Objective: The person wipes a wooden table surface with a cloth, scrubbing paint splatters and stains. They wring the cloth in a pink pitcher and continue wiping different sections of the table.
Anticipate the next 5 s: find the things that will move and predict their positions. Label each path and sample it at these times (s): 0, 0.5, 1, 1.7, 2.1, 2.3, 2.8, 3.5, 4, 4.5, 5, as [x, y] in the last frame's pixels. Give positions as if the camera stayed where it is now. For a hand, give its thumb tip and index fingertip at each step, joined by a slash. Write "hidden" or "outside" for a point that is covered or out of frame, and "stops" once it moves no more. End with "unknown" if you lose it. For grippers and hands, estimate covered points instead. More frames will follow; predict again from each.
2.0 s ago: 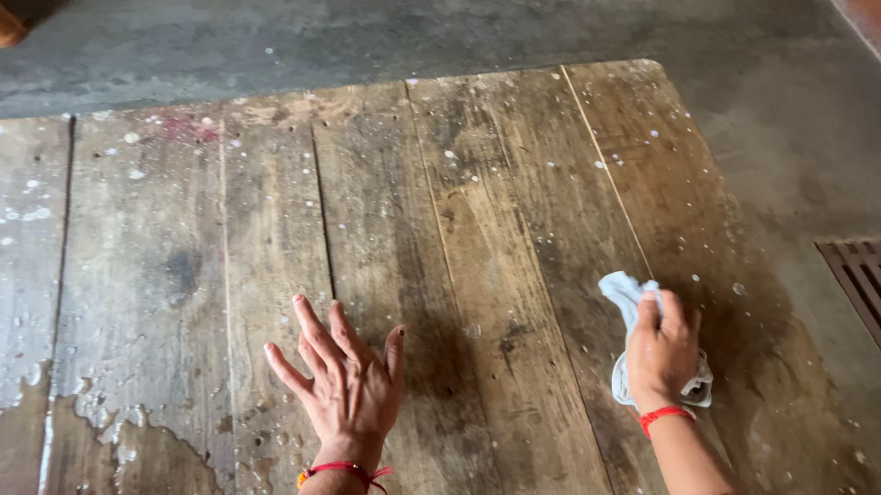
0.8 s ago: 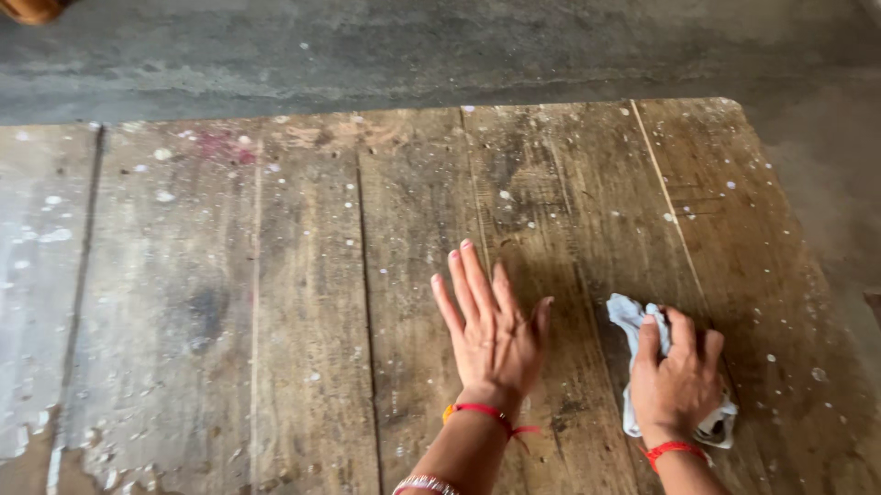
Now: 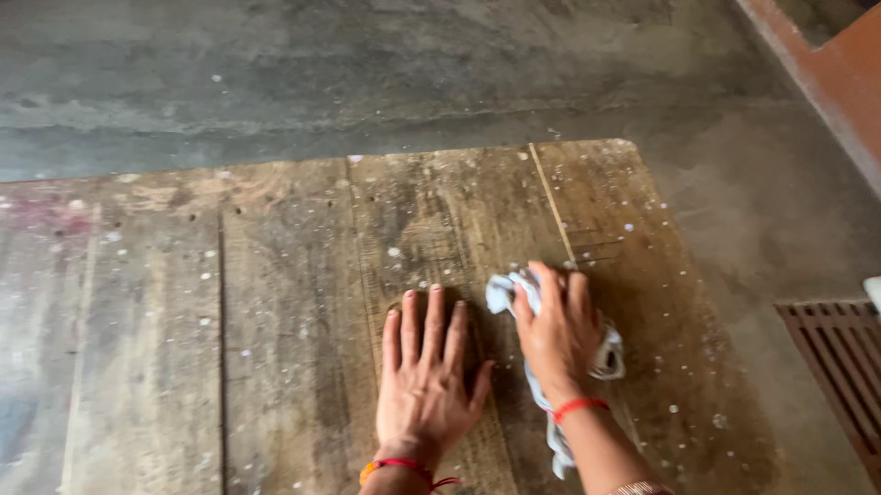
light blue cloth: [551, 344] [549, 330] [539, 270] [504, 238] [520, 197] [491, 209] [489, 189] [482, 188] [482, 188] [498, 262] [522, 281]
left hand: [488, 363]/[456, 299] [485, 353]/[449, 295] [449, 260]/[425, 242] [448, 252]/[417, 207] [448, 250]/[417, 203] [447, 247]/[416, 202] [444, 247]/[413, 202] [443, 243]/[412, 198] [438, 243]/[411, 200] [436, 242]/[413, 196] [452, 250]/[419, 196]
right hand: [519, 291]/[537, 265] [517, 301]/[523, 265] [489, 249]/[520, 216] [468, 229]/[472, 202] [497, 163]/[503, 138] [457, 205]/[445, 182] [462, 164]/[461, 135] [452, 175]/[451, 144] [457, 157]/[460, 128] [467, 247]/[468, 211] [499, 256]/[515, 217]

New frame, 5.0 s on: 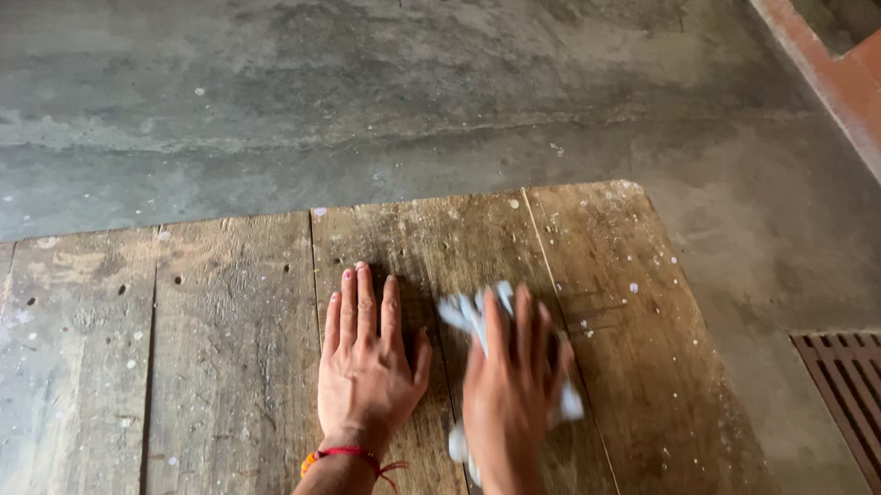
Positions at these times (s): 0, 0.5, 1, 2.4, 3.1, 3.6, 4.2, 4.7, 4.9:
light blue cloth: [502, 364] [517, 298] [525, 350] outside outside outside outside outside outside
left hand: [422, 332]/[384, 271] [423, 332]/[383, 275] [425, 321]/[386, 265] outside/[422, 433] [448, 485]/[431, 426] [447, 485]/[430, 426] [461, 485]/[449, 426] [464, 483]/[446, 421] [463, 482]/[445, 420]
right hand: [477, 333]/[494, 289] [497, 272]/[513, 237] [505, 315]/[524, 276] outside/[514, 480] outside outside/[538, 468] [524, 477]/[540, 435] outside outside/[548, 475]

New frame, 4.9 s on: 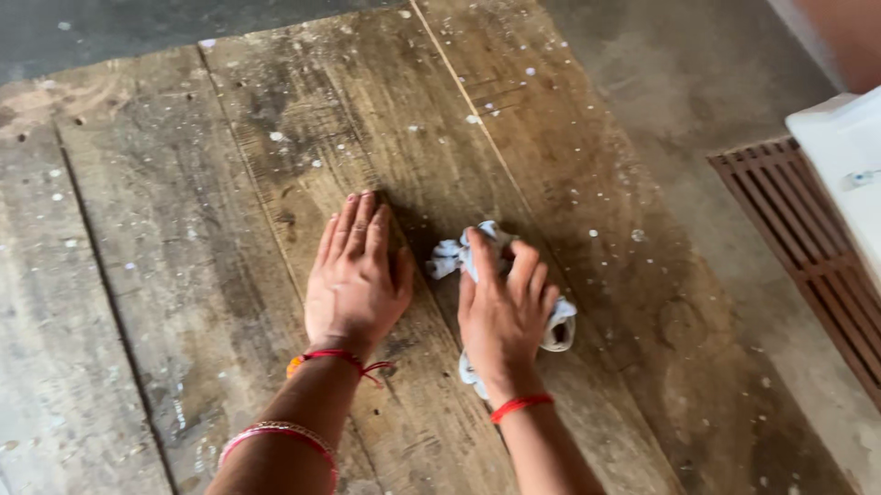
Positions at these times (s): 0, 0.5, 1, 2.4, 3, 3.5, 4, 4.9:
light blue cloth: [496, 292] [500, 342] [518, 421] [563, 440] [579, 399] [629, 419] [634, 485] [643, 428]
left hand: [401, 248]/[379, 200] [403, 248]/[378, 200] [406, 257]/[381, 204] [482, 364]/[464, 312] [490, 385]/[481, 333] [533, 402]/[523, 351] [536, 409]/[530, 358] [570, 437]/[565, 383]
right hand: [466, 277]/[475, 235] [470, 320]/[478, 273] [477, 422]/[490, 376] [527, 428]/[541, 383] [551, 389]/[561, 351] [596, 395]/[610, 352] [680, 454]/[670, 429] [626, 378]/[668, 364]

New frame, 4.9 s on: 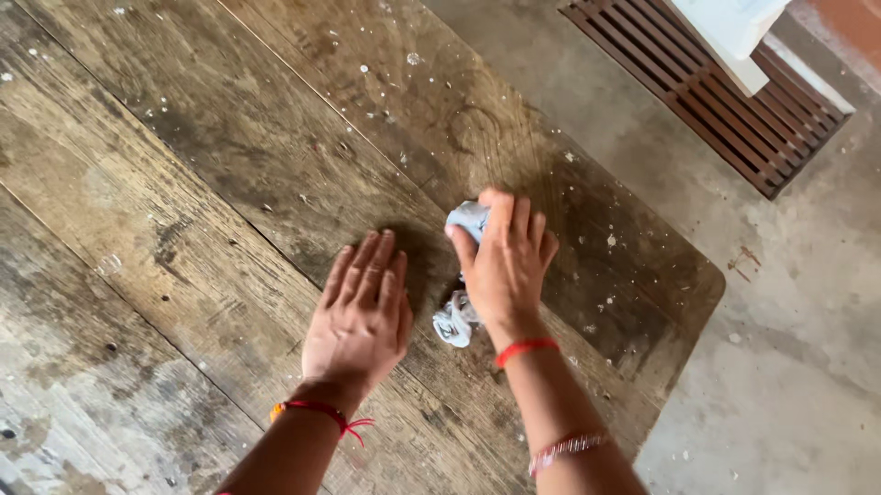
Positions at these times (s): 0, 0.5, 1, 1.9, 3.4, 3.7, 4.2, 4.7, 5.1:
light blue cloth: [475, 264] [459, 307] [477, 324] [523, 288] [630, 288] [593, 341] [465, 264] [335, 368] [150, 251]
left hand: [395, 287]/[385, 242] [408, 295]/[410, 251] [414, 293]/[412, 245] [469, 286]/[458, 235] [513, 310]/[507, 263] [510, 319]/[508, 267] [406, 288]/[400, 245] [193, 292]/[168, 251] [70, 276]/[27, 226]
right hand: [452, 223]/[485, 199] [461, 307]/[468, 270] [442, 343]/[467, 292] [509, 307]/[530, 254] [611, 292]/[654, 260] [571, 356]/[610, 315] [448, 280]/[461, 221] [318, 401]/[319, 326] [112, 279]/[92, 205]

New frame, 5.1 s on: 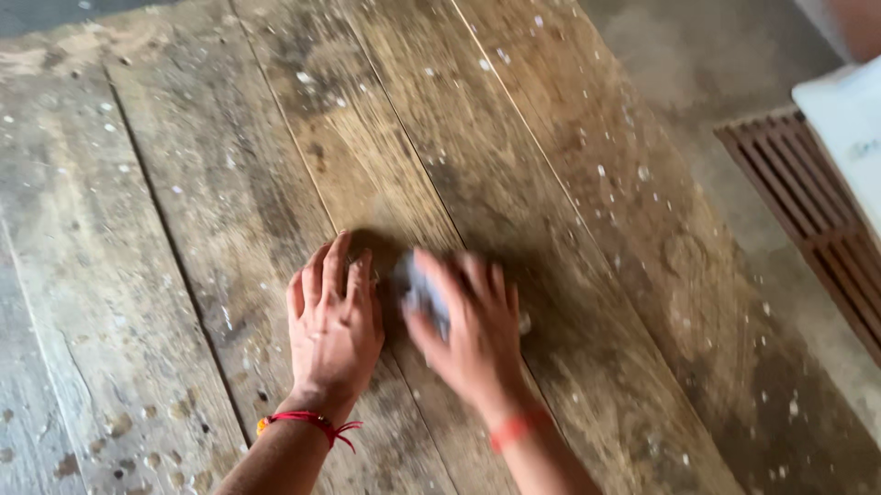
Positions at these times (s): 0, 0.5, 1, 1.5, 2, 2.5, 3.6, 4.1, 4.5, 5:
light blue cloth: [447, 296] [384, 214] [358, 241] [342, 167] [337, 100] [330, 85] [330, 59] [328, 25] [355, 49] [351, 95]
left hand: [371, 293]/[363, 250] [326, 233]/[293, 190] [267, 155]/[256, 135] [273, 135]/[256, 118] [270, 121]/[254, 117] [278, 108]/[232, 50] [291, 59]/[257, 16] [291, 63]/[262, 20] [293, 67]/[264, 22] [293, 60]/[260, 16]
right hand: [411, 307]/[426, 253] [365, 229]/[373, 173] [334, 258]/[350, 207] [313, 187]/[323, 147] [314, 108]/[333, 65] [317, 95]/[315, 45] [312, 57]/[330, 26] [315, 27]/outside [341, 54]/outside [344, 108]/[348, 57]

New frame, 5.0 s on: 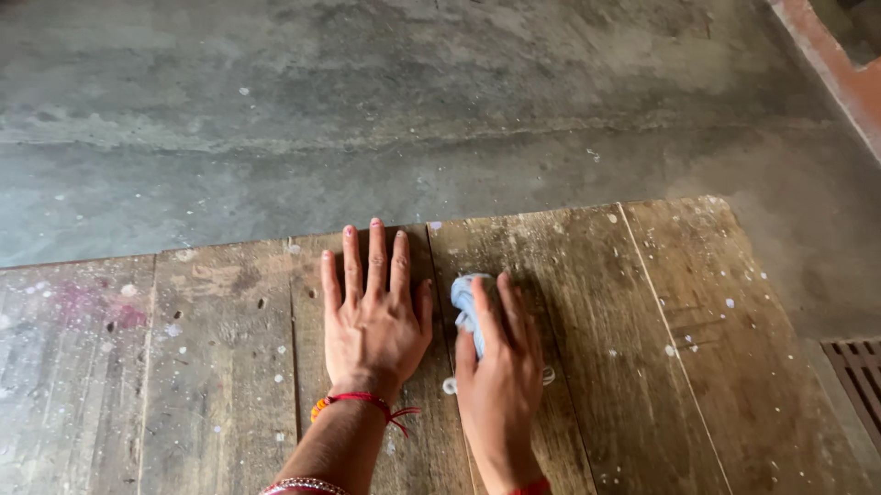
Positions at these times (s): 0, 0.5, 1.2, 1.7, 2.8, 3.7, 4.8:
light blue cloth: [479, 319] [497, 276] [474, 332] [444, 256] [363, 269] [314, 261] [321, 252]
left hand: [424, 280]/[396, 228] [423, 284]/[395, 230] [422, 281]/[396, 226] [407, 277]/[385, 232] [292, 314]/[268, 262] [285, 328]/[266, 268] [285, 323]/[271, 267]
right hand: [468, 328]/[483, 280] [486, 275]/[513, 235] [461, 340]/[460, 292] [430, 252]/[430, 206] [341, 266]/[360, 231] [296, 262]/[303, 229] [301, 248]/[310, 217]

